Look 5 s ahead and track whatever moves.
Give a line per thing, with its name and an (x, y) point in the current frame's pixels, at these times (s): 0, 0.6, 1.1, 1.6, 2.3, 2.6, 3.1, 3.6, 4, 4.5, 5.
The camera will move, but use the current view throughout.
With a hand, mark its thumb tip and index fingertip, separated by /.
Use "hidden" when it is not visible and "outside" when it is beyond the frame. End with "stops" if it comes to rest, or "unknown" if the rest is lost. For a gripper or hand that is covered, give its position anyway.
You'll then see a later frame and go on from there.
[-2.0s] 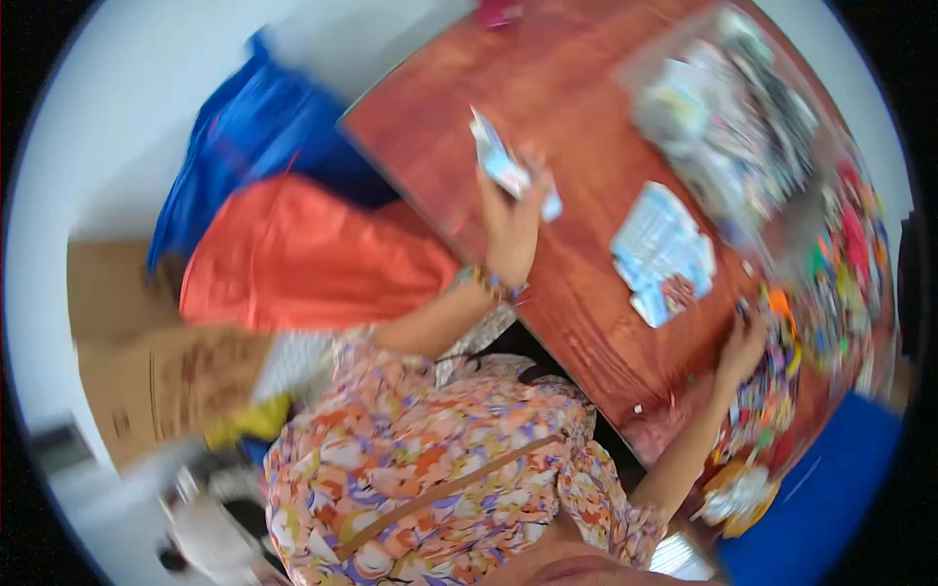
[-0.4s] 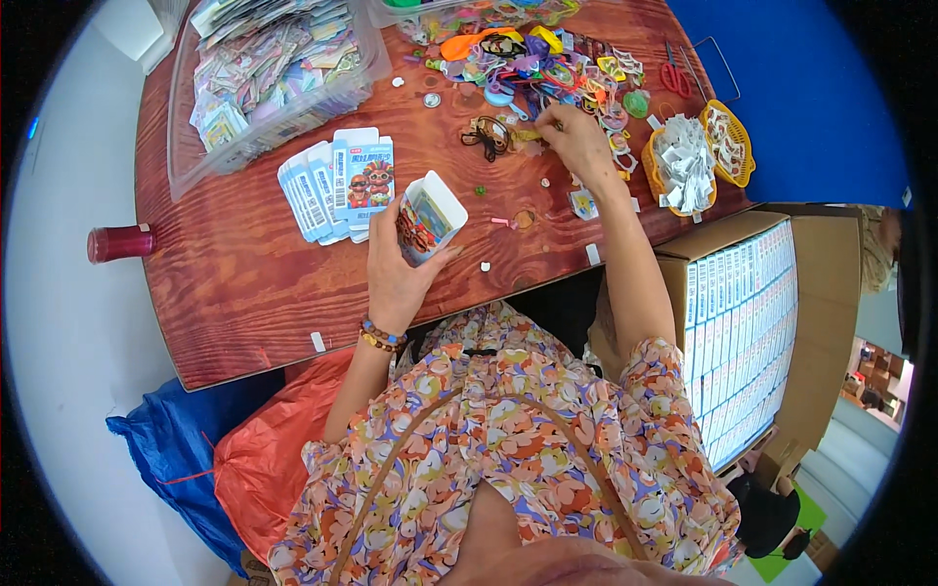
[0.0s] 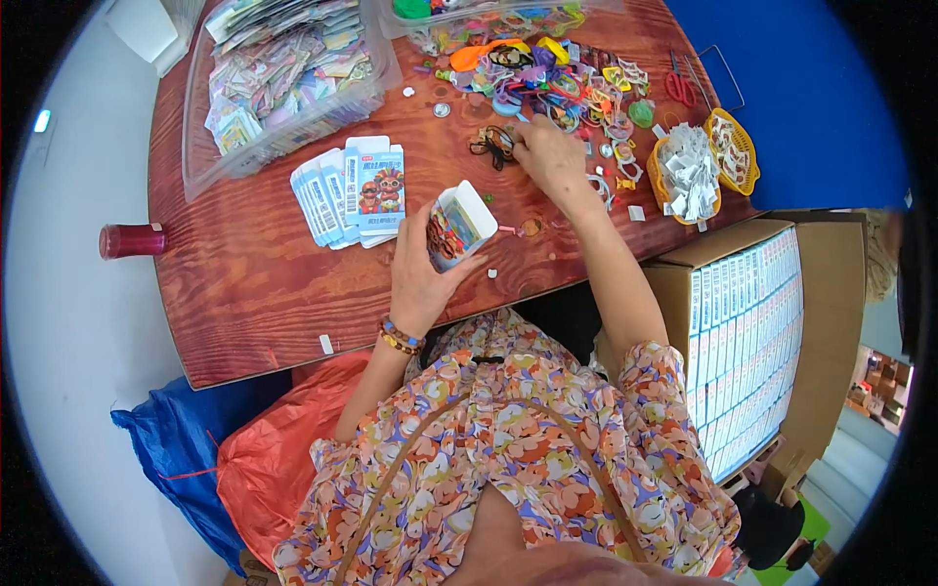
blue cartoon-printed carton: (459, 227) (485, 195) (505, 187) (535, 201) (550, 213) (592, 205) (639, 190) (626, 190) (629, 189) (583, 199) (564, 179)
dark cord pendant: (501, 142) (539, 147) hidden hidden hidden hidden hidden hidden hidden hidden hidden
small white sachet: hidden hidden hidden hidden (716, 169) (718, 164) (682, 187) hidden hidden hidden hidden
left hand: (480, 257)/(432, 202) (493, 230)/(455, 180) (514, 224)/(478, 168) (549, 237)/(516, 179) (562, 251)/(537, 188) (592, 243)/(578, 178) (626, 221)/(627, 162) (627, 220)/(620, 161) (629, 220)/(619, 156) (586, 233)/(567, 174) (573, 218)/(539, 159)
right hand: (519, 141)/(523, 134) (556, 132)/(552, 132) (551, 172)/(549, 157) (709, 147)/(710, 147) (709, 171)/(711, 172) (726, 165)/(723, 163) (697, 188)/(691, 185) (658, 185)/(656, 176) (681, 182)/(670, 169) (718, 166)/(726, 159) (760, 150)/(761, 148)

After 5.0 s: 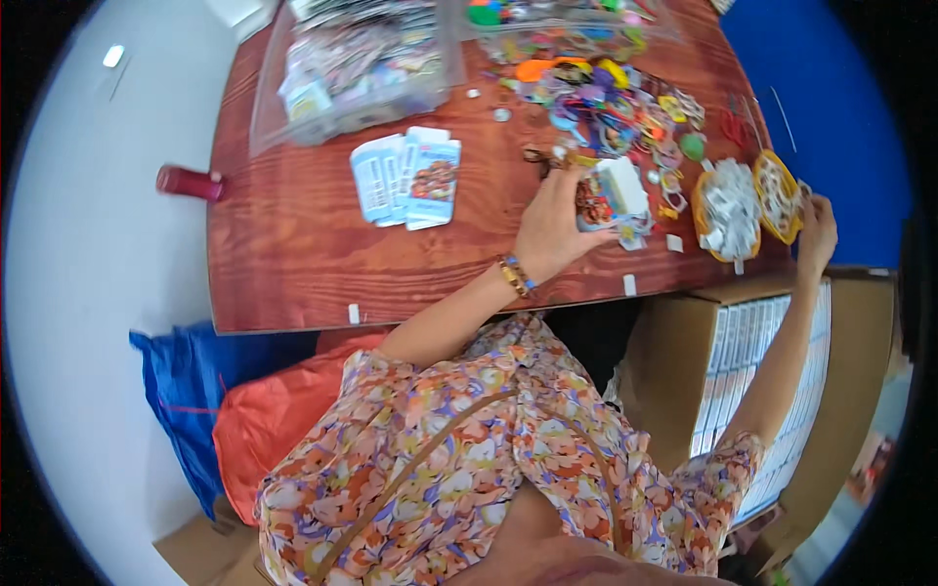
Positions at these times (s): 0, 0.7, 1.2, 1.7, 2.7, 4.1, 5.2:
blue cartoon-printed carton: (608, 196) (577, 200) (555, 193) (582, 204) (584, 197) (562, 323) (540, 345)
left hand: (612, 236)/(587, 173) (594, 241)/(560, 179) (580, 233)/(542, 176) (588, 239)/(560, 179) (598, 230)/(562, 176) (553, 317)/(558, 289) (537, 339)/(543, 304)
right hand: (808, 199)/(810, 198) (795, 215)/(798, 216) (796, 215)/(801, 219) (795, 201)/(794, 199) (587, 232)/(607, 205) (590, 300)/(580, 289) (568, 337)/(560, 318)

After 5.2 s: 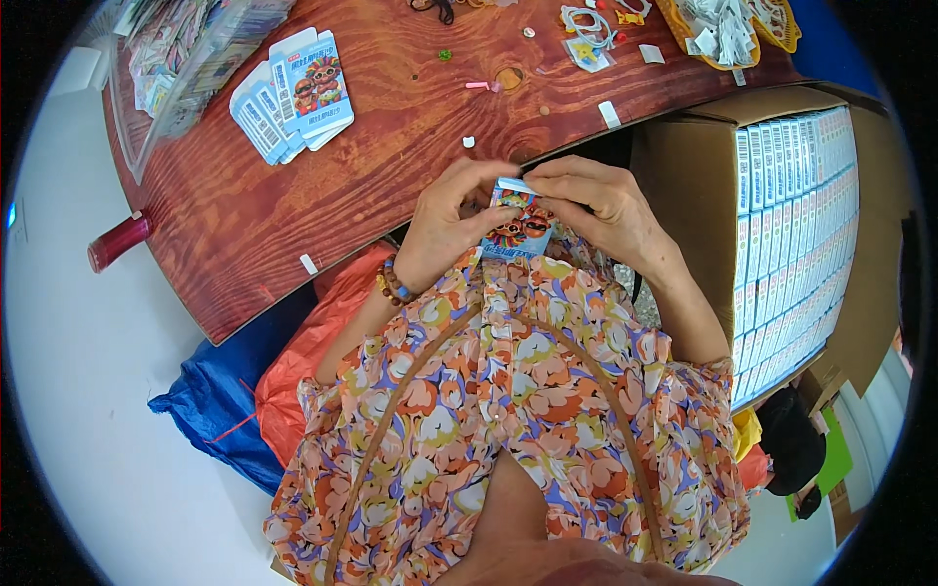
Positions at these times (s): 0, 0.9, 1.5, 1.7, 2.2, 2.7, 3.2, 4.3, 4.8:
blue cartoon-printed carton: (517, 223) (533, 214) (777, 185) (761, 170) (772, 175) stops
blue cartoon-printed carton: (318, 86) (318, 86) (318, 86) (318, 86) (318, 86) (306, 88) (347, 89) (462, 150) (504, 187)
left hand: (512, 213)/(505, 169) (512, 209)/(524, 172) (592, 202)/(606, 141) (558, 185)/(566, 134) (360, 93)/(291, 72) (343, 106)/(265, 87) (386, 120)/(296, 73) (463, 155)/(438, 94) (499, 191)/(479, 132)
right hand: (549, 202)/(531, 182) (543, 216)/(542, 169) (795, 178)/(797, 157) (774, 170)/(777, 155) (617, 98)/(611, 73) (442, 86)/(430, 74) (354, 60)/(357, 56) (495, 106)/(479, 89) (532, 121)/(520, 122)

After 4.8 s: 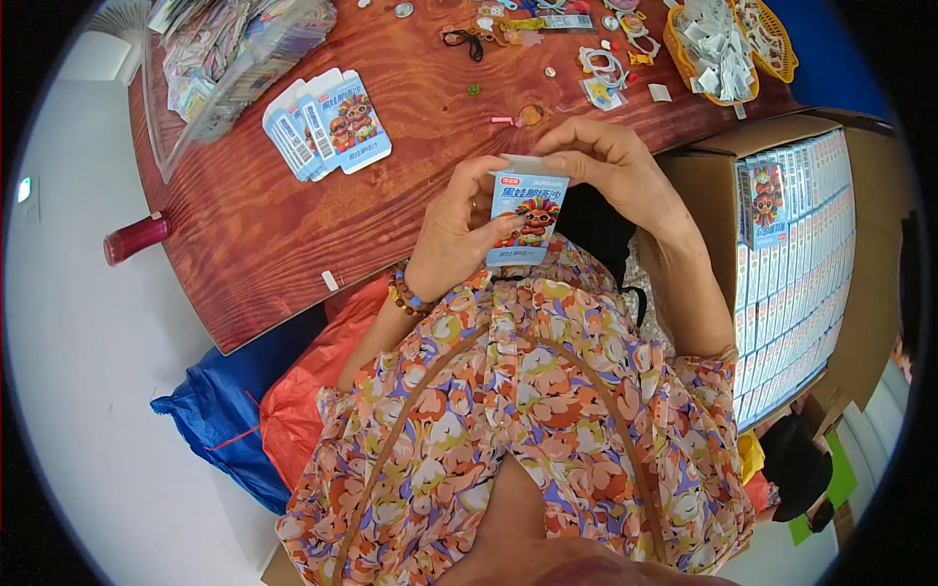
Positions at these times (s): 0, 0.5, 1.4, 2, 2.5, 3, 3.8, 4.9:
blue cartoon-printed carton: (525, 215) (533, 234) (525, 219) (481, 138) (505, 113) (468, 98) (271, 210) (314, 119)
white plastic toy bracelet: hidden hidden hidden (607, 66) (575, 58) hidden hidden (494, 103)
left hand: (518, 219)/(502, 163) (528, 234)/(502, 176) (518, 203)/(513, 150) (513, 171)/(458, 109) (519, 158)/(473, 94) (497, 143)/(439, 91) (325, 200)/(262, 198) (368, 127)/(294, 116)
right hand: (552, 155)/(541, 156) (559, 190)/(544, 180) (553, 173)/(542, 158) (592, 73)/(595, 64) (625, 52)/(623, 56) (597, 54)/(584, 55) (212, 73)/(214, 58) (325, 26)/(304, 11)

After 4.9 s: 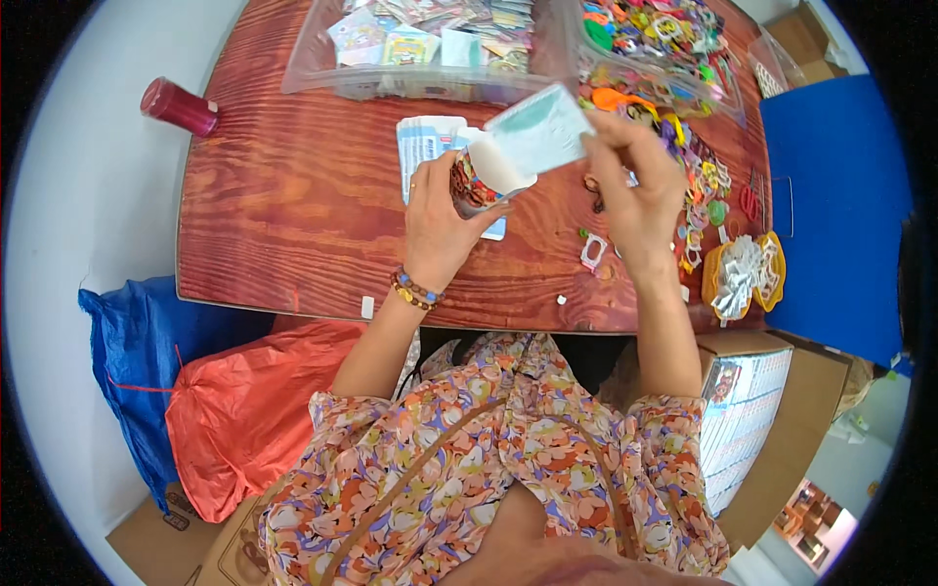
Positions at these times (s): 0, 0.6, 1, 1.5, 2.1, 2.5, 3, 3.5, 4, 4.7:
blue cartoon-printed carton: (485, 176) (543, 216) (541, 232) (569, 240) (562, 236) (574, 246) (597, 265) (626, 263) (621, 253) (611, 251)
pale green card packet: (539, 132) (552, 208) hidden hidden hidden hidden hidden hidden hidden hidden
white plastic toy bracelet: (594, 252) (594, 252) (614, 240) hidden hidden hidden hidden hidden hidden hidden
pale blue plastic ring: hidden (622, 242) (625, 247) (629, 254) (633, 264) hidden hidden hidden hidden hidden
small white sachet: hidden hidden hidden hidden hidden hidden (745, 268) (750, 287) hidden hidden
left hand: (505, 209)/(458, 154) (542, 245)/(525, 185) (529, 261)/(528, 203) (550, 268)/(559, 211) (542, 264)/(550, 209) (555, 274)/(564, 216) (584, 293)/(593, 236) (603, 285)/(621, 232) (604, 279)/(619, 226) (598, 281)/(604, 223)
right hand: (585, 143)/(582, 118) (612, 251)/(616, 237) (610, 238)/(619, 232) (626, 246)/(632, 242) (643, 252)/(642, 256) (624, 250)/(622, 244) (742, 277)/(740, 282) (758, 289)/(751, 285) (669, 285)/(674, 272) (677, 287)/(676, 284)

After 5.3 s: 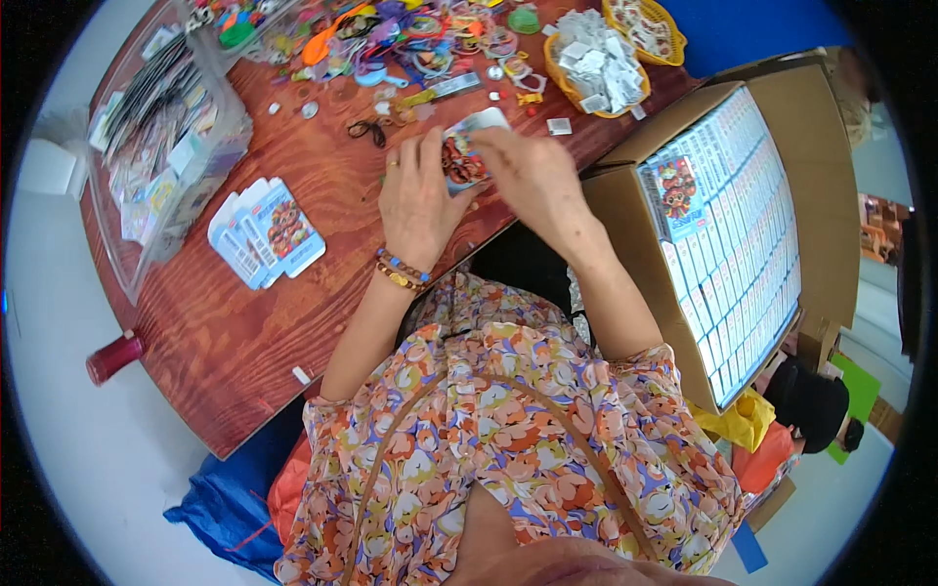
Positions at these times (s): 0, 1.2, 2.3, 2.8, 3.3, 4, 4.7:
blue cartoon-printed carton: (469, 152) (431, 161) (411, 157) (399, 146) (412, 166) (440, 221) (470, 303)
left hand: (473, 188)/(438, 130) (456, 195)/(404, 145) (447, 185)/(378, 144) (433, 173)/(366, 147) (452, 198)/(371, 142) (423, 233)/(410, 192) (458, 309)/(449, 272)
right hand: (487, 146)/(484, 133) (662, 24)/(662, 21) (420, 135)/(412, 128) (421, 180)/(425, 140) (438, 174)/(430, 155) (466, 197)/(456, 185) (483, 271)/(471, 266)

